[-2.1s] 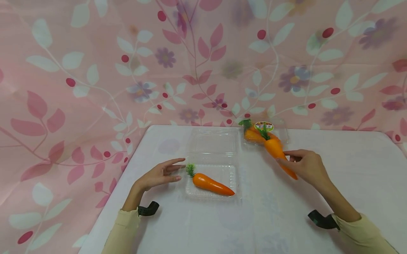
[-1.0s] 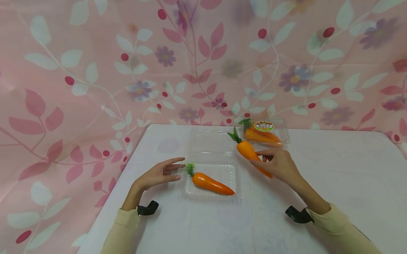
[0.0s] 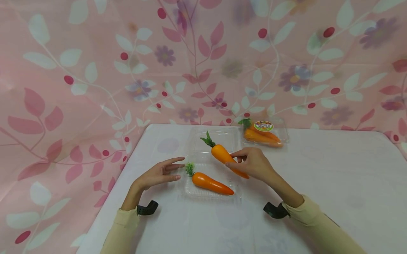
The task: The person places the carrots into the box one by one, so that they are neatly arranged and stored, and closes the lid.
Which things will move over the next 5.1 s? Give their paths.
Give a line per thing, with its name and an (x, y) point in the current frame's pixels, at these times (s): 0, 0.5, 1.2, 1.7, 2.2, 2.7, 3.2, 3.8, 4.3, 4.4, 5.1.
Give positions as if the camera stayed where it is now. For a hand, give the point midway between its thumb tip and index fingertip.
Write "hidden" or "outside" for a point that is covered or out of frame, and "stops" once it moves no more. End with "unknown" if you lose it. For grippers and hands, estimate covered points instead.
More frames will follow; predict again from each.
orange toy carrot with dark green leaves: (225, 157) (215, 159) (209, 169) (208, 172) (215, 172) stops
right hand: (227, 162) (216, 165) (211, 174) (210, 177) (217, 163) (231, 149) (236, 151) (235, 152) (236, 150) (236, 150) (240, 151)

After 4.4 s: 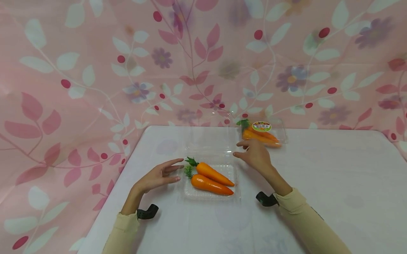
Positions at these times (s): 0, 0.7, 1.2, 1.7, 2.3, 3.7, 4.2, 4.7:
orange toy carrot with dark green leaves: (212, 174) (212, 174) (212, 174) (212, 174) (212, 174) (212, 174) (219, 173) (224, 173)
clear plastic clamshell box: (210, 164) (212, 164) (212, 173) (212, 175) (213, 175) (214, 174) (214, 176) (220, 176)
left hand: (179, 170) (183, 169) (182, 170) (177, 171) (179, 185) (184, 194) (183, 196) (191, 198)
right hand: (235, 151) (238, 152) (241, 154) (241, 156) (243, 160) (243, 195) (244, 199) (250, 197)

